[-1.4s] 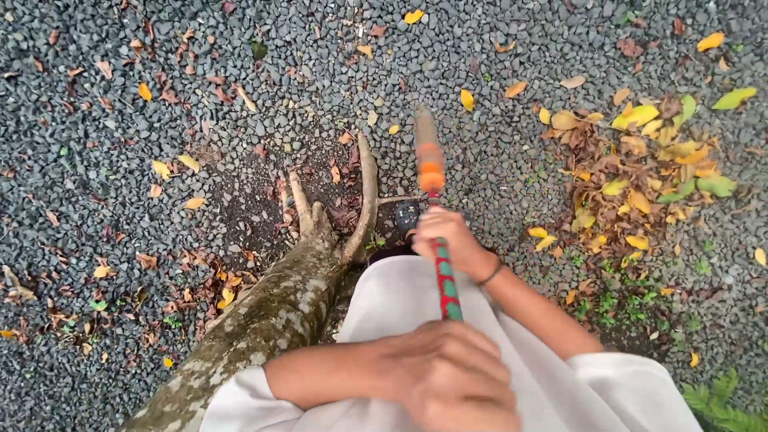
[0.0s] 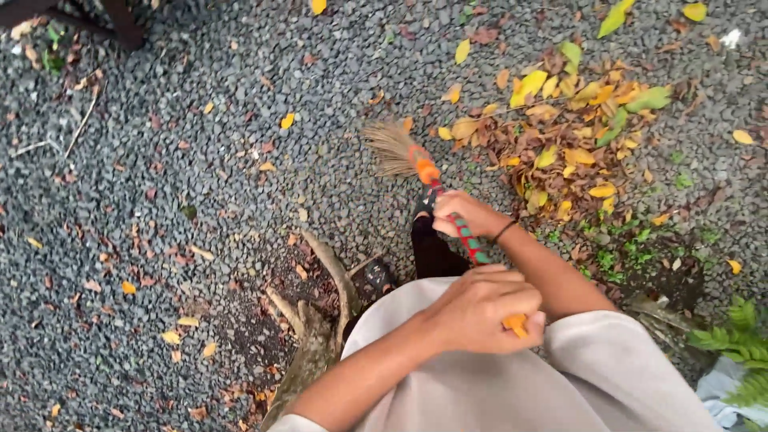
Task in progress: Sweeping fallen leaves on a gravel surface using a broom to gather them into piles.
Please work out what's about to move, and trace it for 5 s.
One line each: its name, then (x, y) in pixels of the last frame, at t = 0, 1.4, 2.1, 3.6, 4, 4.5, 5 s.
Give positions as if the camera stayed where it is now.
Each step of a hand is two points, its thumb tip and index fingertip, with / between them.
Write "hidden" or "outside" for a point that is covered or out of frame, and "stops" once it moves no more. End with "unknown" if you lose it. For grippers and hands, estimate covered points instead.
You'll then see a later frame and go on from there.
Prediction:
stick broom with red-green handle and orange collar: (439, 198) (642, 181) outside outside (679, 317) outside outside
left hand: (538, 313)/(511, 319) (713, 157)/(679, 150) outside outside outside outside outside
right hand: (432, 223)/(444, 222) (577, 161)/(566, 165) (651, 88)/(625, 110) (694, 174)/(667, 195) (607, 266)/(603, 267) outside (765, 236)/(755, 252)

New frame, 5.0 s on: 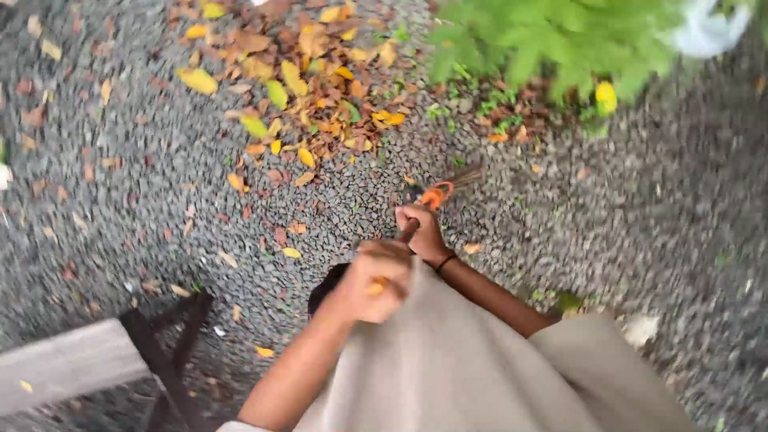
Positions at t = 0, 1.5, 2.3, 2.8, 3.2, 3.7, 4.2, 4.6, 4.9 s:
stick broom with red-green handle and orange collar: (420, 211) (202, 321) (110, 265) (41, 282) (110, 209) (69, 103) outside outside outside
left hand: (406, 276)/(381, 285) outside (30, 376)/(67, 386) outside outside/(7, 309) outside outside outside outside
right hand: (399, 209)/(412, 227) (275, 276)/(271, 275) (210, 246)/(204, 245) (158, 279)/(160, 271) (213, 213)/(211, 201) (194, 107)/(197, 98) outside (26, 185)/(25, 172) (5, 156)/(3, 140)

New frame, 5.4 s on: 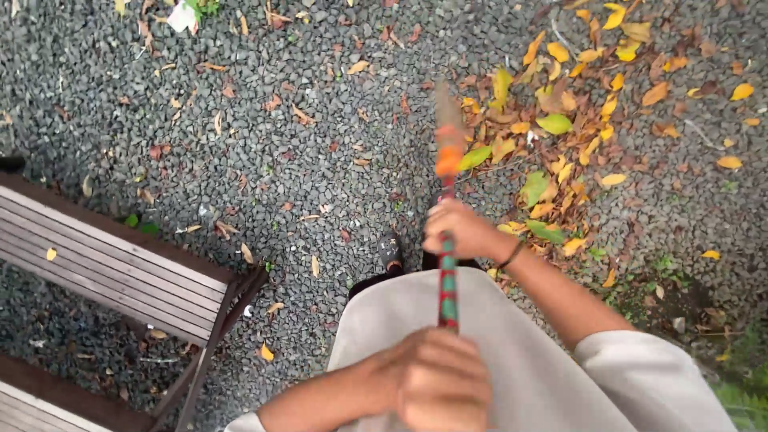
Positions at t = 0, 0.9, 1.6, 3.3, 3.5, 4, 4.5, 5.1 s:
stick broom with red-green handle and orange collar: (448, 210) (676, 90) (579, 105) (297, 10) (418, 15) outside outside outside
left hand: (502, 415)/(461, 416) (724, 191)/(660, 206) (592, 155)/(559, 180) (356, 21)/(324, 48) (336, 18)/(316, 53) outside outside outside
right hand: (419, 244)/(444, 248) (596, 136)/(628, 138) (527, 152)/(540, 151) (315, 86)/(333, 93) (419, 82)/(418, 83) (425, 13)/(437, 30) outside outside

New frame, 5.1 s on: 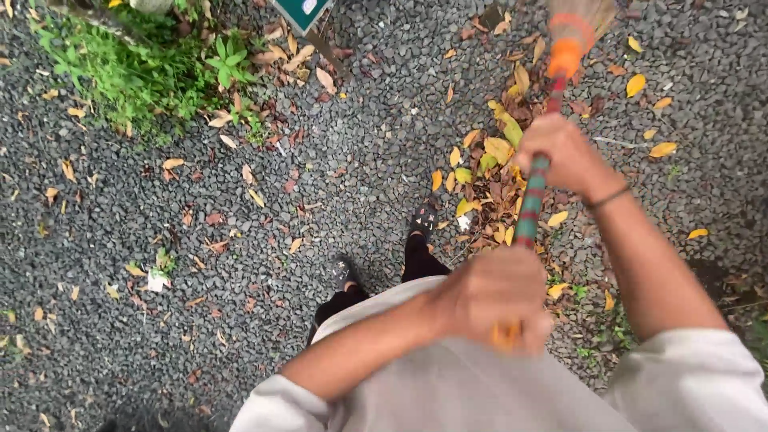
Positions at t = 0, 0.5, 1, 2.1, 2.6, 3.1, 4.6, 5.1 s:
stick broom with red-green handle and orange collar: (546, 138) (468, 189) (489, 122) (482, 92) (453, 163) (385, 271) (446, 396) outside
left hand: (548, 323)/(521, 328) (529, 284)/(488, 294) (346, 263)/(329, 246) (337, 225)/(309, 174) (369, 221)/(360, 187) (328, 222)/(296, 210) outside outside
right hand: (510, 161)/(529, 170) (436, 199)/(458, 207) (449, 120)/(445, 154) (442, 50)/(419, 78) (438, 135)/(420, 145) (375, 222)/(363, 235) (434, 323)/(410, 326) outside

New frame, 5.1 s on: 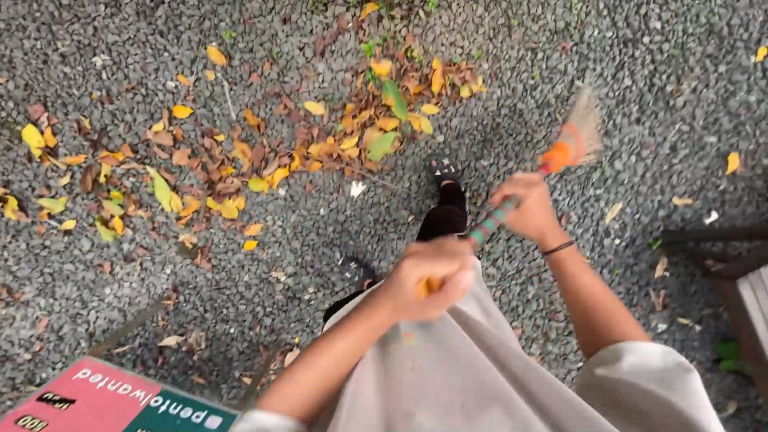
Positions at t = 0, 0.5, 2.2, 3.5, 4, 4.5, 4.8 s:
stick broom with red-green handle and orange collar: (522, 192) (531, 23) outside (262, 128) (298, 179) (248, 205) (259, 195)
left hand: (469, 266)/(438, 283) (584, 20)/(567, 45) outside/(580, 13) (416, 175)/(397, 198) (247, 241)/(236, 269) (219, 341)/(267, 348) (235, 258)/(207, 275)
right hand: (496, 200)/(493, 206) (499, 85)/(502, 86) (471, 61)/(495, 68) (262, 177)/(287, 181) (306, 211)/(321, 218) (253, 245)/(275, 251) (274, 219)/(290, 220)

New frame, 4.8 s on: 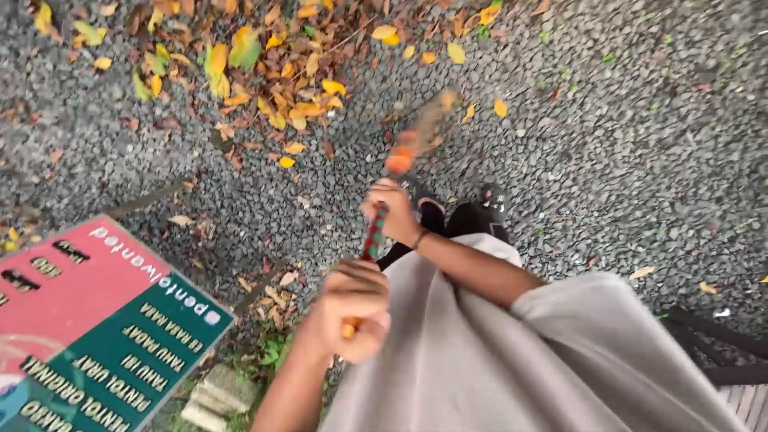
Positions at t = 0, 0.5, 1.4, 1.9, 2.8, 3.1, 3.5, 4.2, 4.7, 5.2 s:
stick broom with red-green handle and orange collar: (386, 196) (473, 185) (695, 37) (600, 44) outside outside outside outside outside outside
left hand: (383, 309)/(351, 317) (510, 427)/(456, 418) outside outside/(764, 142) outside outside unknown
right hand: (368, 199)/(386, 209) (424, 217)/(449, 232) (573, 113)/(607, 124) (518, 87)/(547, 107) outside outside outside outside outside outside

